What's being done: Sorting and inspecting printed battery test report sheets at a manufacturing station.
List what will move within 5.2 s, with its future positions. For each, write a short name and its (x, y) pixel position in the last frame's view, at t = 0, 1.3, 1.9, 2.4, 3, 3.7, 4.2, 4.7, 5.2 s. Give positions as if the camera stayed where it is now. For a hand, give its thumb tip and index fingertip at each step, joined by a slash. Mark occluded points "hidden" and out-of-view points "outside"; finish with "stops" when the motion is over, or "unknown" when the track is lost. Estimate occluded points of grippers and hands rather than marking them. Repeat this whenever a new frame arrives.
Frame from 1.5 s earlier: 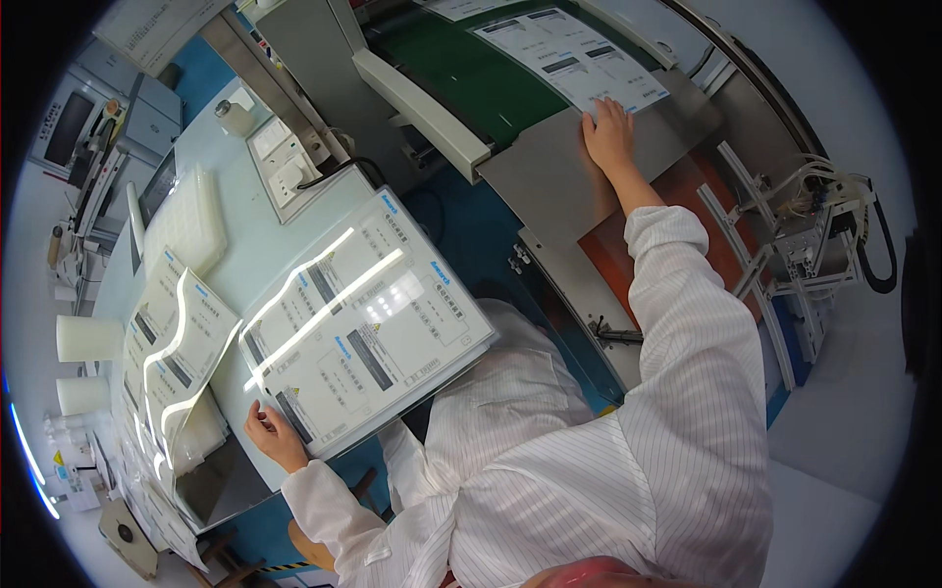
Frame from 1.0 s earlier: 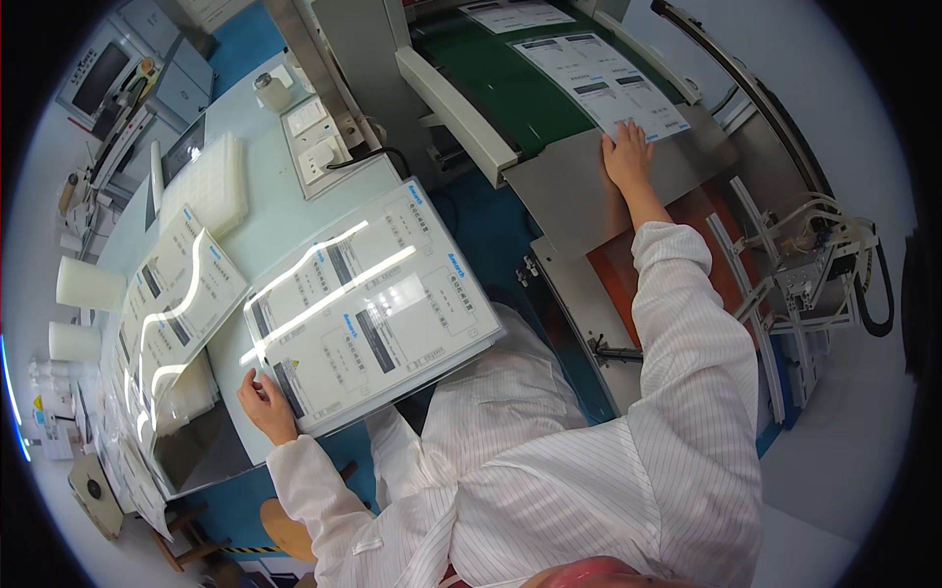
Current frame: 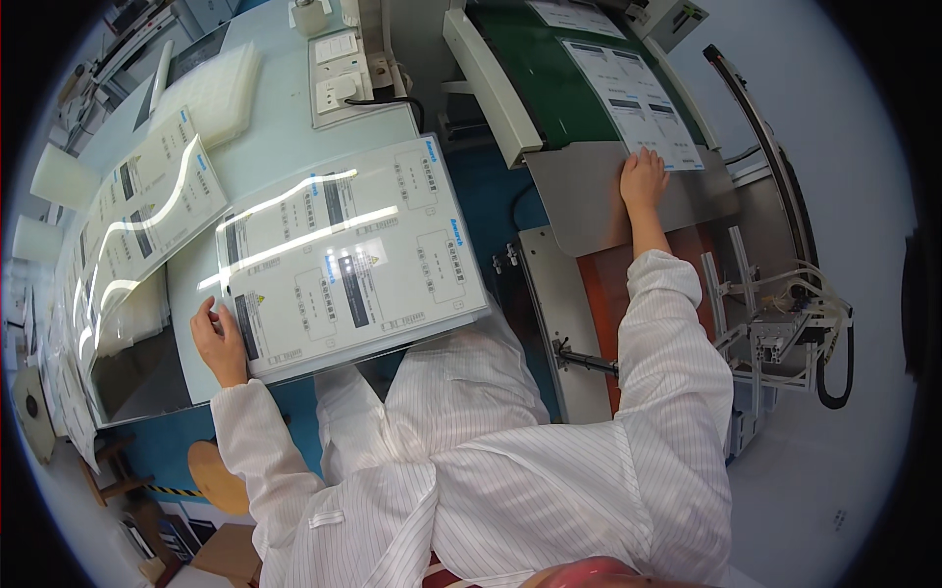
glossy printed label sheet: (639, 101) (625, 185) (336, 271) (338, 269) (337, 254) (347, 247) stops
curled glossy printed label sheet: (144, 206) (144, 206) (144, 206) (144, 206) (144, 206) (144, 220) (125, 210) (132, 203) (132, 203)
left hand: (221, 308)/(212, 298) (220, 308)/(212, 298) (219, 309)/(230, 305) (242, 322)/(242, 327) (236, 326)/(235, 334) (195, 249)/(203, 254) (165, 203)/(173, 204) (210, 261)/(208, 247) (237, 291)/(222, 268)
right hand: (633, 156)/(644, 147) (608, 263)/(607, 229) (470, 321)/(437, 317) (484, 302)/(447, 296) (485, 301)/(444, 290) (485, 304)/(448, 288) (478, 310)/(447, 293) (472, 308)/(443, 292) (470, 321)/(448, 294)

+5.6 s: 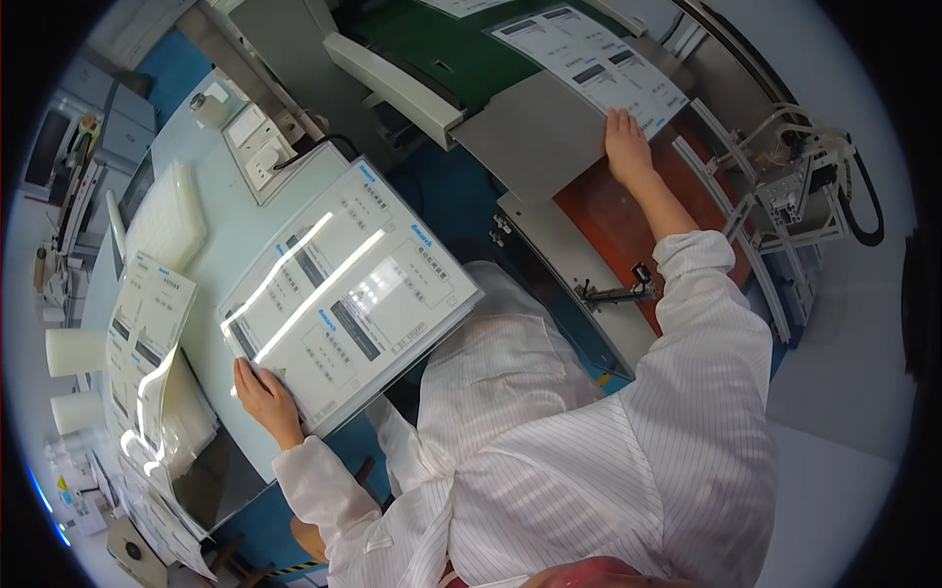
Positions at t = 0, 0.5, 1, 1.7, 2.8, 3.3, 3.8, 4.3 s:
glossy printed label sheet: (593, 65) (422, 153) (293, 363) (316, 320) (344, 291) stops
glossy printed label sheet: (468, 4) (468, 4) (468, 4) (468, 4) (468, 4) (468, 4) (570, 66) (555, 121)
left hand: (260, 371)/(240, 359) (263, 370)/(243, 360) (253, 395)/(262, 396) (268, 390)/(253, 385) (267, 393)/(249, 377) (265, 394)/(246, 384) unknown
right hand: (621, 141)/(615, 111) (546, 189)/(503, 176) (471, 295)/(438, 302) (466, 304)/(440, 309) (524, 157)/(508, 133) (567, 89)/(584, 70) (561, 117)/(577, 94) (571, 191)/(566, 159)

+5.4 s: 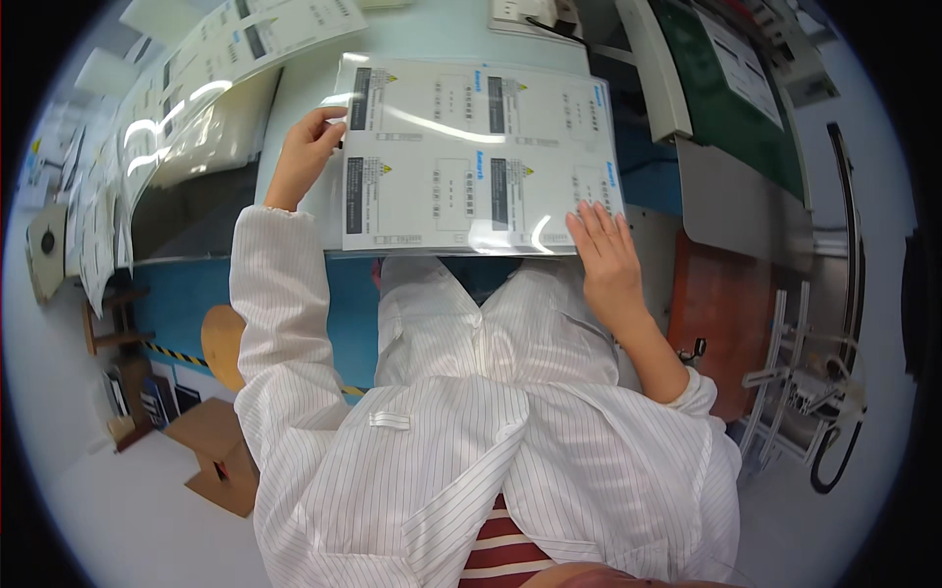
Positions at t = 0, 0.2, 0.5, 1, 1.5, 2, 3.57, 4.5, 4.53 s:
glossy printed label sheet: (740, 68) (740, 68) (740, 68) (740, 68) (740, 68) (740, 68) (488, 127) (470, 151) (471, 149)
left hand: (343, 125)/(347, 115) (347, 121)/(343, 106) (347, 121)/(343, 106) (334, 137)/(327, 118) (312, 144)/(310, 129) (313, 145)/(312, 131) (321, 127)/(352, 136) (340, 159)/(327, 175) (340, 159)/(327, 174)
right hand: (596, 247)/(578, 215) (585, 244)/(567, 210) (585, 243)/(565, 210) (620, 210)/(613, 186) (721, 175)/(739, 168) (739, 165)/(754, 164) (599, 238)/(572, 216) (558, 250)/(553, 220) (555, 251)/(553, 220)

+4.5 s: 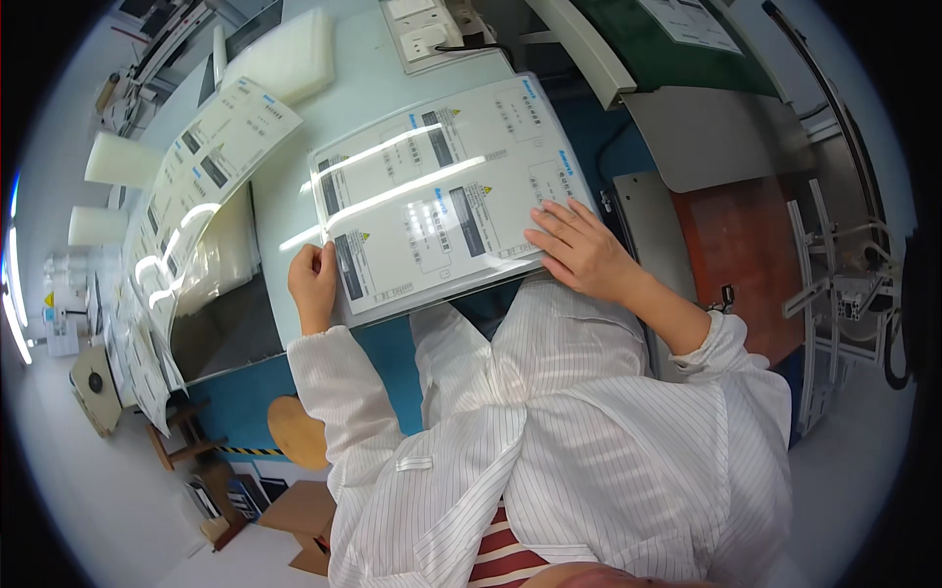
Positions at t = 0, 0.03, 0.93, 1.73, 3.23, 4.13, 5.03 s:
glossy printed label sheet: (689, 21) (689, 21) (689, 21) (689, 21) (467, 151) (438, 190) (453, 189)
left hand: (331, 243)/(326, 260) (331, 243)/(325, 259) (314, 248)/(300, 237) (316, 248)/(302, 238) (308, 243)/(318, 232) (335, 254)/(329, 263) (322, 261)/(315, 272)
right hand: (551, 258)/(534, 232) (549, 260)/(534, 232) (673, 100)/(692, 86) (702, 89)/(718, 83) (599, 227)/(560, 211) (565, 240)/(530, 232) (692, 113)/(703, 98)

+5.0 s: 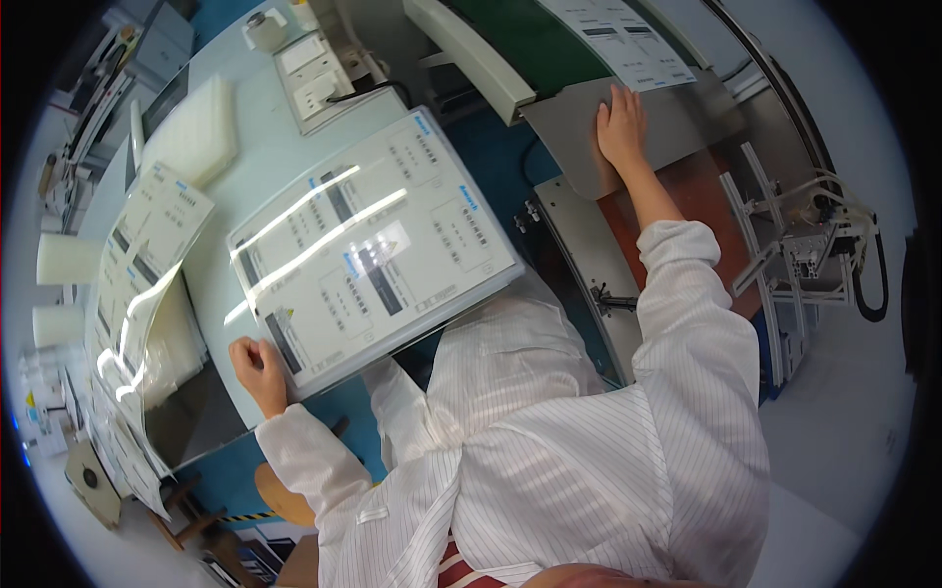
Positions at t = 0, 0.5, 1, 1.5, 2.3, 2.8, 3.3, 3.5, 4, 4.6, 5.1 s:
glossy printed label sheet: (618, 35) (618, 35) (618, 35) (647, 86) (512, 122) (331, 270) (350, 250) (356, 249) (368, 245) stops
left hand: (262, 341)/(258, 353) (258, 340)/(256, 350) (257, 338)/(255, 348) (257, 337)/(257, 348) (257, 330)/(259, 338) (264, 326)/(269, 329) (268, 325)/(266, 340) (269, 324)/(266, 340) (259, 329)/(253, 338) (251, 337)/(248, 342) (249, 336)/(247, 340)
right hand: (603, 105)/(613, 86) (613, 81)/(627, 70) (611, 79)/(626, 69) (612, 116)/(639, 102) (598, 199)/(569, 165) (476, 286)/(442, 293) (471, 284)/(436, 281) (469, 291)/(437, 282) (561, 140)/(557, 112) (615, 90)/(630, 77) (617, 78)/(633, 69)

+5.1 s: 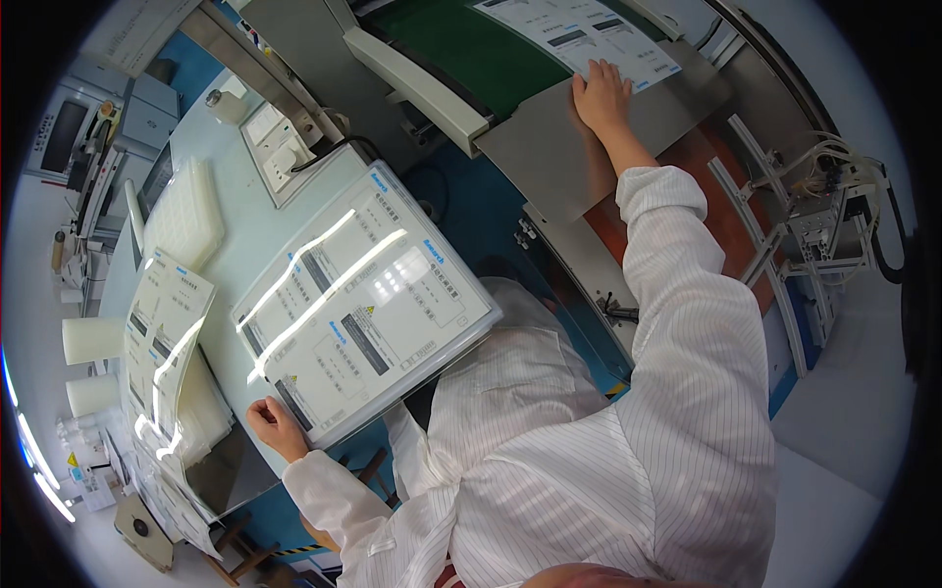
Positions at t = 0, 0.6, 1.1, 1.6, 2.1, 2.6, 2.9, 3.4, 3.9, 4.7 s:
glossy printed label sheet: (584, 37) (610, 77) (605, 134) (330, 251) (336, 323) (341, 311) (349, 303) (362, 301) stops
left hand: (268, 399)/(267, 402) (269, 396)/(268, 399) (268, 394)/(270, 398) (262, 401)/(273, 390) (283, 397)/(288, 398) (289, 403)/(290, 407) (290, 406)/(290, 406) (287, 408)/(283, 414) (275, 407)/(275, 409) (269, 410)/(276, 416)
right hand: (578, 75)/(593, 60) (577, 108)/(598, 89) (594, 212)/(597, 166) (476, 295)/(424, 298) (459, 323)/(426, 336) (466, 326)/(425, 341) (466, 328)/(425, 341) (464, 334)/(429, 336) (566, 124)/(570, 97) (577, 78)/(593, 61)

